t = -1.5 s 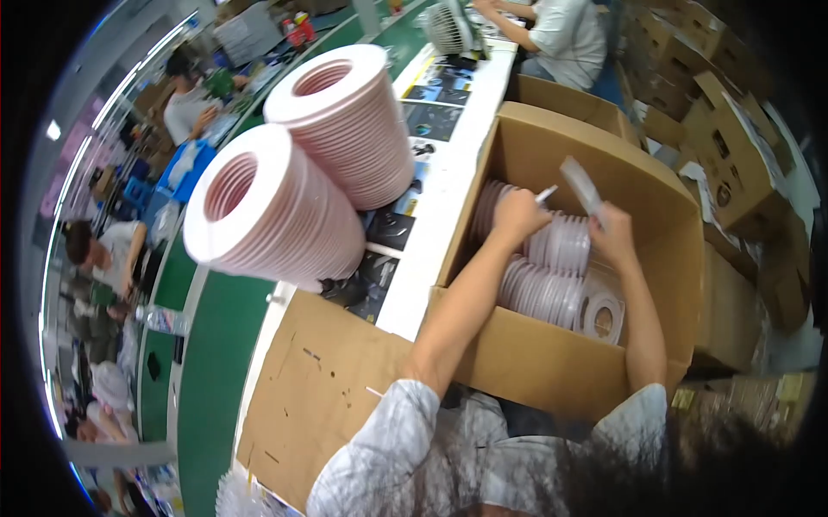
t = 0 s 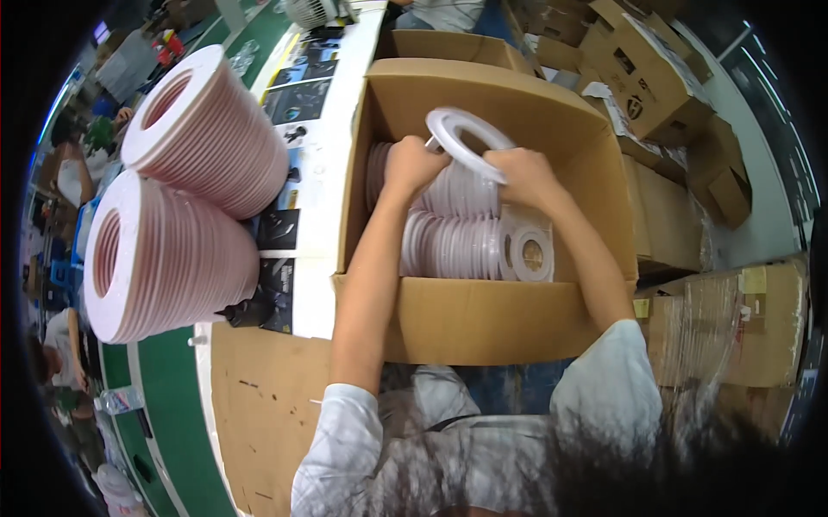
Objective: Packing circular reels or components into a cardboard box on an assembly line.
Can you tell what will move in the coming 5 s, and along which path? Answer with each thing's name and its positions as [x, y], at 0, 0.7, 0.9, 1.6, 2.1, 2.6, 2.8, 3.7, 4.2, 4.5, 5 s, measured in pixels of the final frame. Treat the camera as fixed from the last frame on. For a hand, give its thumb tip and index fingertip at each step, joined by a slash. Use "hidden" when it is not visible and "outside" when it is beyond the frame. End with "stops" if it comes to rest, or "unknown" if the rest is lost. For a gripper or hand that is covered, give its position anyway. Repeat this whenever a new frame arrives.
white plastic ring: [468, 145] [484, 163] [479, 148] [491, 115] [456, 134] [454, 134] [425, 94] [162, 97] [154, 96] [153, 108] [159, 94]
white plastic ring: [470, 141] [443, 143] [439, 135] [397, 126] [450, 134] [454, 135] [425, 95] [166, 100] [156, 99] [155, 110] hidden
left hand: [445, 157]/[424, 157] [451, 151]/[444, 146] [448, 147]/[440, 142] [393, 122]/[404, 125] [443, 128]/[423, 113] [453, 192]/[453, 169] [408, 160]/[402, 131] [176, 127]/[165, 102] [154, 144]/[155, 116] [166, 144]/[173, 99] [340, 9]/outside
right hand: [501, 161]/[503, 155] [490, 173]/[498, 168] [479, 180]/[487, 172] [524, 116]/[511, 119] [502, 131]/[495, 128] [495, 126]/[479, 121] [517, 119]/[479, 105] [486, 155]/[460, 135] [493, 142]/[487, 143] [499, 207]/[501, 205] [530, 238]/[528, 250]

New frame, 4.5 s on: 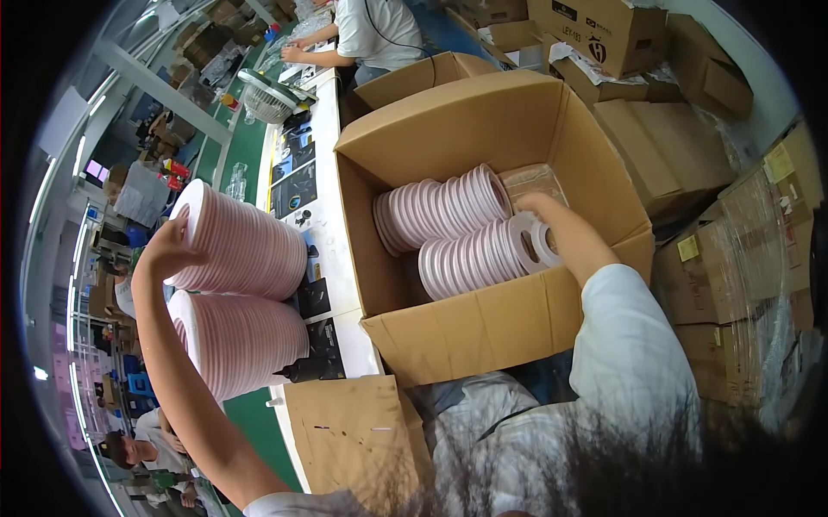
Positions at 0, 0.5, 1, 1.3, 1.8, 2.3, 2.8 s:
white plastic ring: [549, 243] [567, 250] [541, 244] [535, 199] [466, 171] [476, 167] [511, 109]
white plastic ring: hidden hidden [538, 246] [532, 199] [464, 170] [442, 160] [435, 188]
left hand: [207, 252]/[200, 218] [277, 123]/[266, 88] [469, 206]/[467, 193] [502, 220]/[495, 202] [476, 196]/[468, 195] [434, 170]/[443, 179] [412, 162]/[432, 189]
right hand: [518, 209]/[522, 206] [554, 228]/[560, 240] [520, 224]/[526, 232] [529, 161]/[530, 178] [485, 141]/[477, 156] [501, 136]/[487, 152] [504, 120]/[508, 123]

